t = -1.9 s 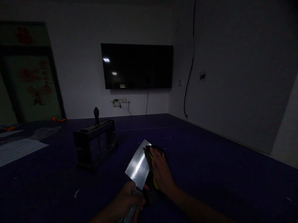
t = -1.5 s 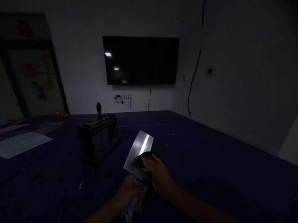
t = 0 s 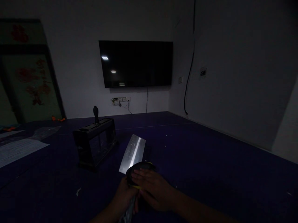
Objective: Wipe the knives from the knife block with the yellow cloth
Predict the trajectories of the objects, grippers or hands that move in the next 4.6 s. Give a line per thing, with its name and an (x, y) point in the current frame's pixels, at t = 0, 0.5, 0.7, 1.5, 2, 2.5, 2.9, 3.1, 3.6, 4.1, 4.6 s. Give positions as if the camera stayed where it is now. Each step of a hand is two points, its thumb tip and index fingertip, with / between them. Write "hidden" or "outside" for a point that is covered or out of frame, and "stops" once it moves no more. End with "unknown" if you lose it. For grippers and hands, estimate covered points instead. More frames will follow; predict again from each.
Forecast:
steel cleaver: (132, 161) (131, 162) (132, 161) (134, 160) (134, 161) (136, 159) stops
yellow and dark gray cloth: (139, 173) (141, 170) (140, 171) (141, 169) (143, 169) (141, 170) stops
left hand: (142, 187)/(141, 194) (143, 185)/(142, 191) (143, 185)/(143, 187) (144, 189)/(143, 187) (142, 191)/(141, 188) (144, 192)/(143, 195) (143, 195)/(145, 195) (143, 193)/(146, 195) (141, 195)/(145, 196) (143, 195)/(142, 202) (143, 194)/(143, 198)
right hand: (141, 194)/(131, 181) (142, 186)/(134, 174) (141, 190)/(131, 178) (140, 186)/(132, 174) (142, 184)/(134, 172) (140, 196)/(130, 179) (138, 202)/(129, 180) (138, 205)/(129, 180) (140, 206)/(129, 180) (148, 199)/(128, 184) (146, 197)/(128, 180)

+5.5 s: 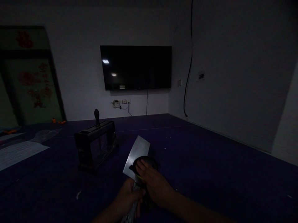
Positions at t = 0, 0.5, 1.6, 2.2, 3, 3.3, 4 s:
steel cleaver: (134, 163) (139, 158) (136, 167) (144, 158) (137, 169) (138, 170) (138, 172)
left hand: (146, 190)/(143, 187) (147, 191)/(145, 189) (147, 193)/(145, 188) (147, 197)/(147, 189) (149, 195)/(147, 191) (149, 196)/(146, 190) (149, 202)/(148, 194)
right hand: (149, 186)/(134, 169) (148, 188)/(133, 173) (151, 183)/(137, 164) (147, 192)/(131, 175) (153, 183)/(140, 161) (152, 184)/(140, 162) (151, 181)/(136, 165)

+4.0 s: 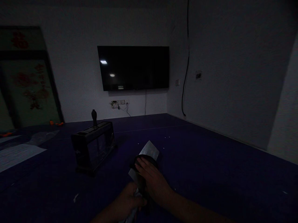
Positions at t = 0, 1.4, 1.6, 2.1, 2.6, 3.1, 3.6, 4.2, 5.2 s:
yellow and dark gray cloth: (144, 167) (147, 165) (149, 165) (146, 166) (147, 165) (152, 165) (147, 165) (153, 164) (153, 163)
right hand: (149, 181)/(133, 166) (149, 175)/(138, 159) (151, 172)/(141, 156) (150, 180)/(137, 162) (150, 174)/(139, 159) (154, 173)/(146, 155) (150, 175)/(139, 159) (153, 168)/(149, 152) (151, 164)/(148, 151)

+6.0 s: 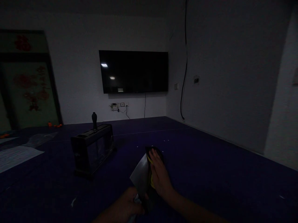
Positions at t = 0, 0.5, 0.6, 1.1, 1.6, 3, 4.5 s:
steel cleaver: (141, 175) (139, 175) (139, 175) (141, 175) (137, 173) (134, 173) (126, 166)
yellow and dark gray cloth: (154, 165) (150, 166) (151, 165) (156, 165) (150, 167) (149, 169) (143, 178)
right hand: (151, 165)/(149, 152) (147, 169)/(142, 157) (149, 166)/(144, 154) (153, 162)/(152, 151) (147, 170)/(143, 158) (148, 169)/(142, 160) (147, 191)/(135, 183)

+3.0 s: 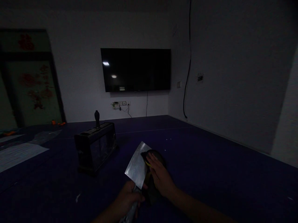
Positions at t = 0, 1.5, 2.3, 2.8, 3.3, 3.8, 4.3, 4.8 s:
steel cleaver: (136, 171) (129, 164) (125, 162) (132, 160) (136, 162) (140, 164) stops
yellow and dark gray cloth: (152, 167) (146, 176) (152, 182) (152, 182) (152, 180) (154, 179) stops
left hand: (142, 198)/(145, 186) (142, 188)/(142, 189) (131, 175)/(129, 171) (133, 176)/(130, 171) (136, 176)/(131, 172) (139, 181)/(134, 174) (139, 176)/(141, 189) (136, 180)/(133, 195)
right hand: (151, 168)/(145, 158) (150, 189)/(138, 181) (146, 191)/(142, 178) (152, 176)/(145, 171) (151, 169)/(146, 170) (146, 170)/(147, 166) (146, 170)/(147, 166) (150, 169)/(148, 168)

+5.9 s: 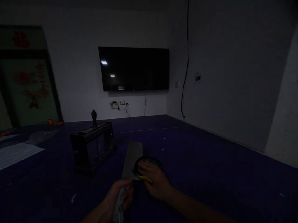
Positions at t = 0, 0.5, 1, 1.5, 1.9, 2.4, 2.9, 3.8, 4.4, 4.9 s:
steel cleaver: (131, 167) (131, 167) (133, 168) (130, 166) (132, 167) (131, 166) (130, 166) (133, 167) (139, 172) (138, 169)
yellow and dark gray cloth: (146, 172) (145, 174) (148, 169) (145, 174) (147, 170) (145, 172) (143, 176) (147, 171) (154, 161) (151, 166)
left hand: (131, 181)/(127, 190) (131, 179)/(127, 188) (132, 182)/(128, 192) (130, 179)/(126, 189) (130, 181)/(127, 191) (130, 180)/(127, 190) (129, 177)/(127, 188) (132, 182)/(129, 192) (136, 192)/(132, 201) (134, 187)/(129, 200)
right hand: (148, 182)/(136, 173) (147, 187)/(135, 179) (146, 174)/(138, 163) (147, 185)/(135, 178) (147, 177)/(137, 169) (147, 181)/(136, 174) (147, 192)/(134, 184) (148, 174)/(140, 168) (152, 161)/(150, 150) (152, 165)/(145, 157)

